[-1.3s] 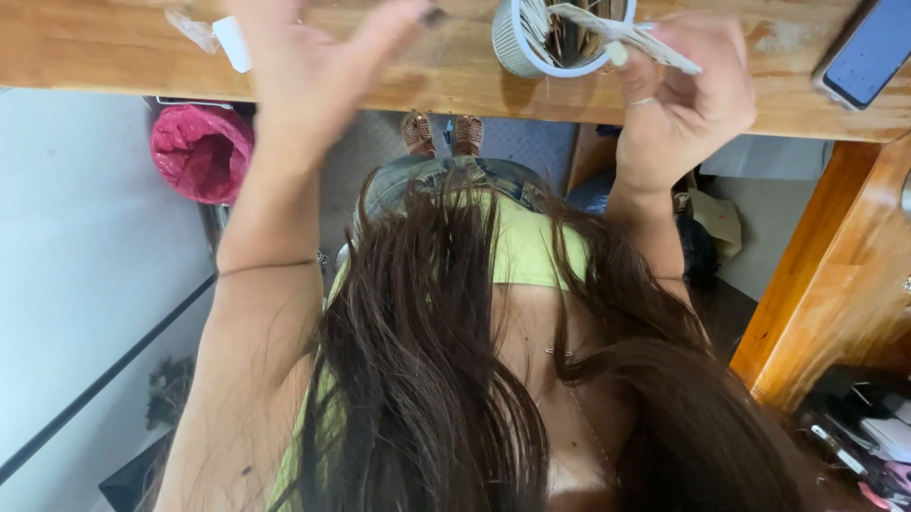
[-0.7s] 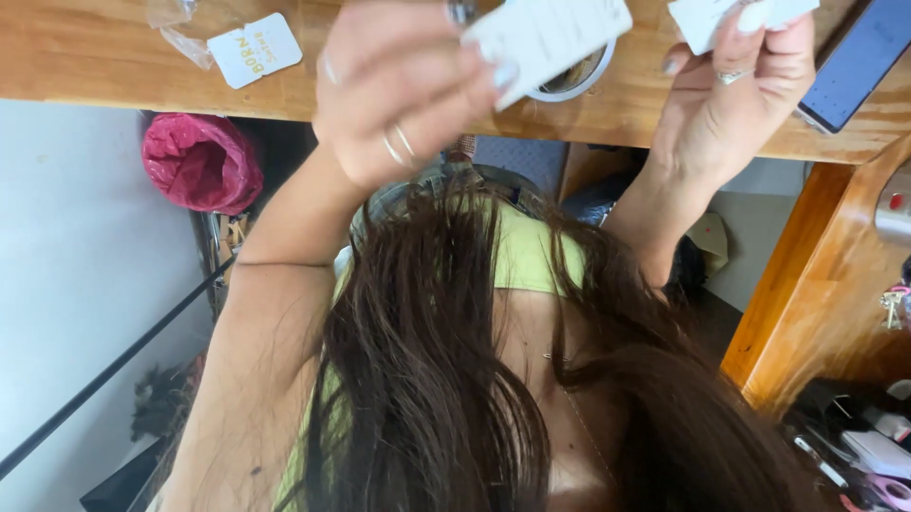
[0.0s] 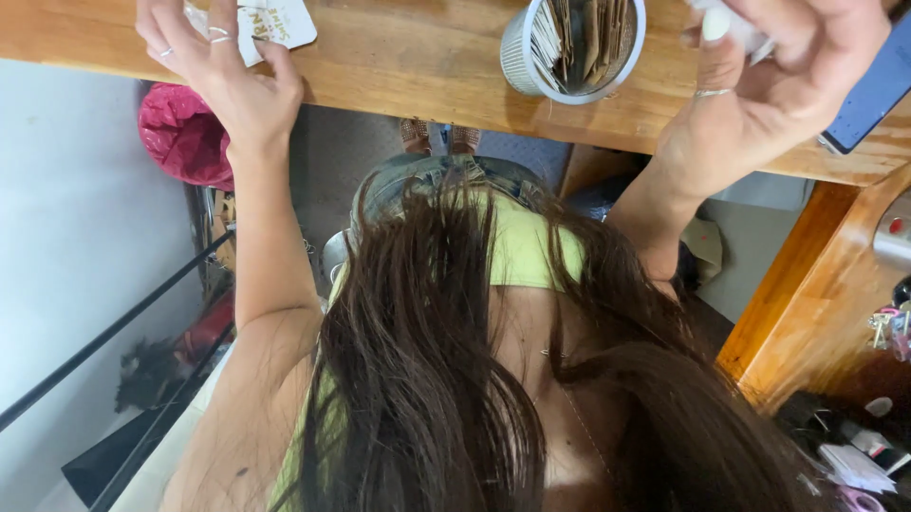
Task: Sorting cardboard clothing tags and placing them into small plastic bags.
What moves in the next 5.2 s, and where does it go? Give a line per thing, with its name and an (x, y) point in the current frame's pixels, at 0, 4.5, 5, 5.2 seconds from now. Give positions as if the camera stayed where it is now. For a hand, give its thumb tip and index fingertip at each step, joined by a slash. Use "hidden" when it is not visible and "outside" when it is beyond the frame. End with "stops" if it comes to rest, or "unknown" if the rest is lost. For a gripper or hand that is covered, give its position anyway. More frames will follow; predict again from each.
long white clothing tag: (228, 23) outside stops
stack of brown cardboard tags: (609, 40) (532, 99) (553, 87) (570, 101)
left hand: (251, 48)/outside (579, 49)/(575, 48) (558, 119)/(587, 104) (576, 136)/(604, 104)
right hand: (724, 29)/outside (479, 166)/outside (490, 189)/(606, 11) (571, 82)/(622, 36)

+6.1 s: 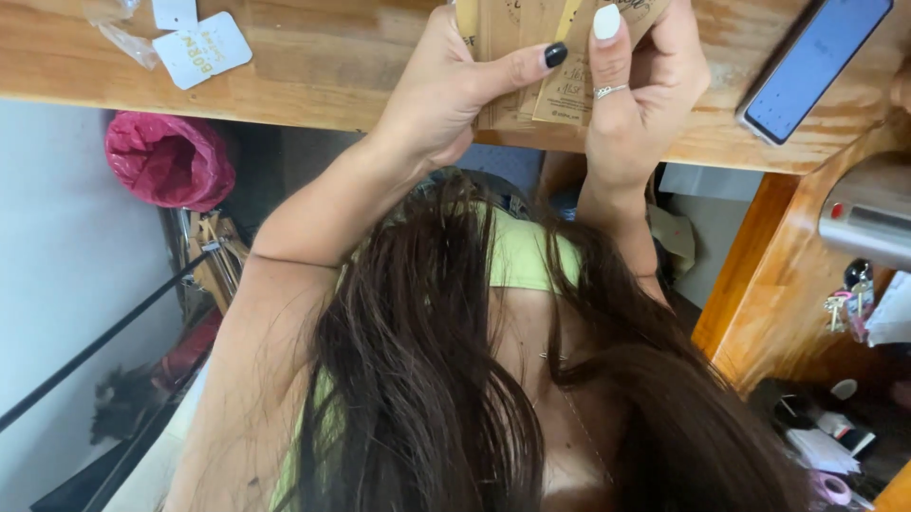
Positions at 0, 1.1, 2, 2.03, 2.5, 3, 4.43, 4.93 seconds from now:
stack of brown cardboard tags: (548, 50) (507, 80) (543, 157) (542, 165) (600, 142) (605, 11) (504, 42) (530, 89)
left hand: (551, 58)/(557, 20) (534, 58)/(551, 53) (515, 186)/(566, 158) (519, 190)/(569, 163) (526, 208)/(571, 95) (513, 40)/(498, 43) unknown
right hand: (611, 19)/(607, 40) (494, 139)/outside (533, 198)/(544, 108) (527, 204)/(520, 135) (619, 144)/(620, 148) outside/(638, 8) (549, 68)/(526, 10) (548, 104)/(548, 52)

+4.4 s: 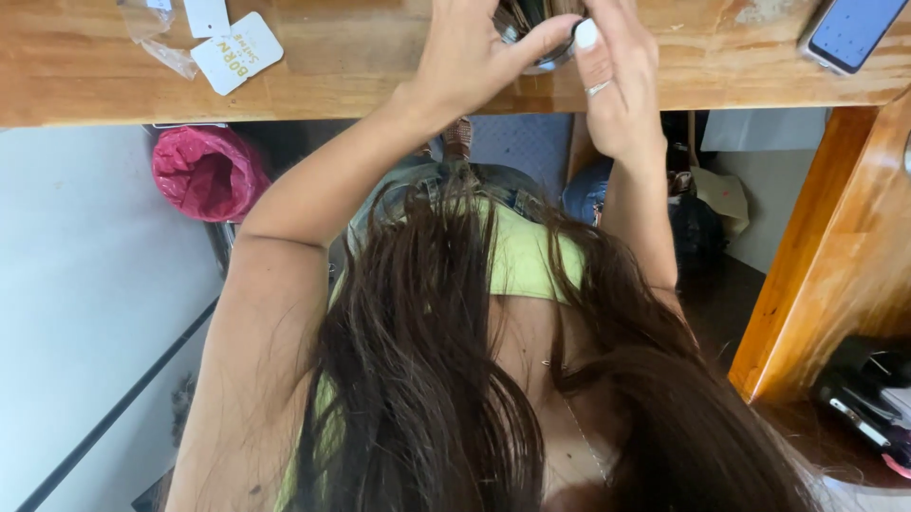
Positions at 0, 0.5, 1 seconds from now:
stack of brown cardboard tags: (541, 14) (572, 60) (564, 67)
right hand: (593, 34)/outside (593, 74)/(587, 19) (613, 94)/(580, 44)

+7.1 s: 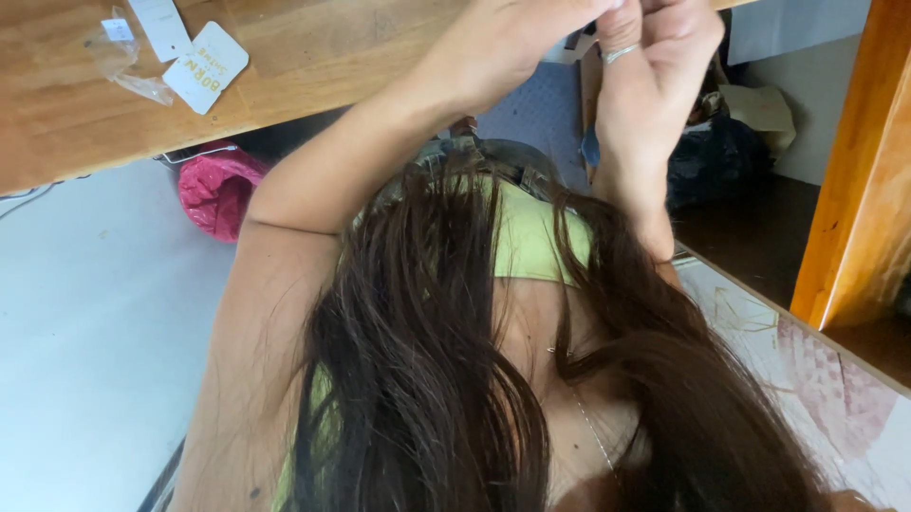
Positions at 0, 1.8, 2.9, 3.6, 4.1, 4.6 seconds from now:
bunch of small clear plastic bags: (572, 46) (553, 137) (533, 123) (518, 102) (528, 110) (516, 110)
small plastic bag with black strips and white card: hidden hidden (621, 108) (665, 101) (613, 93) (579, 112)
left hand: outside/(572, 14) (563, 138)/(574, 105) (537, 123)/(541, 95) (534, 107)/(520, 91) (528, 104)/(529, 94) (550, 106)/(553, 84)

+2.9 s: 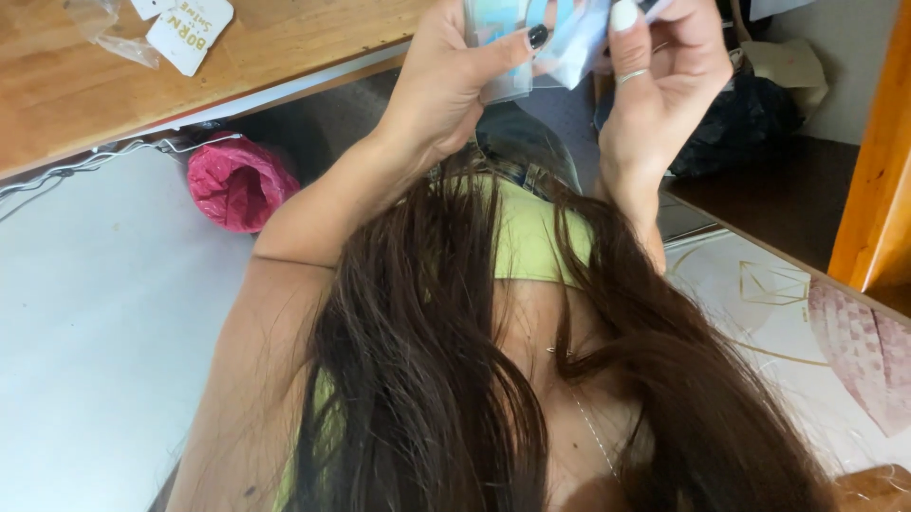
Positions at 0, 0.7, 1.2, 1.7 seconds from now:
bunch of small clear plastic bags: (534, 43) (516, 21) (528, 32) (514, 29)
small plastic bag with black strips and white card: (633, 14) outside outside (585, 27)
left hand: (538, 40)/(542, 8) (534, 25)/(518, 9) (528, 24)/(529, 14) (551, 19)/outside
right hand: (625, 6)/(635, 14) outside outside/(650, 1) (578, 20)/(603, 6)

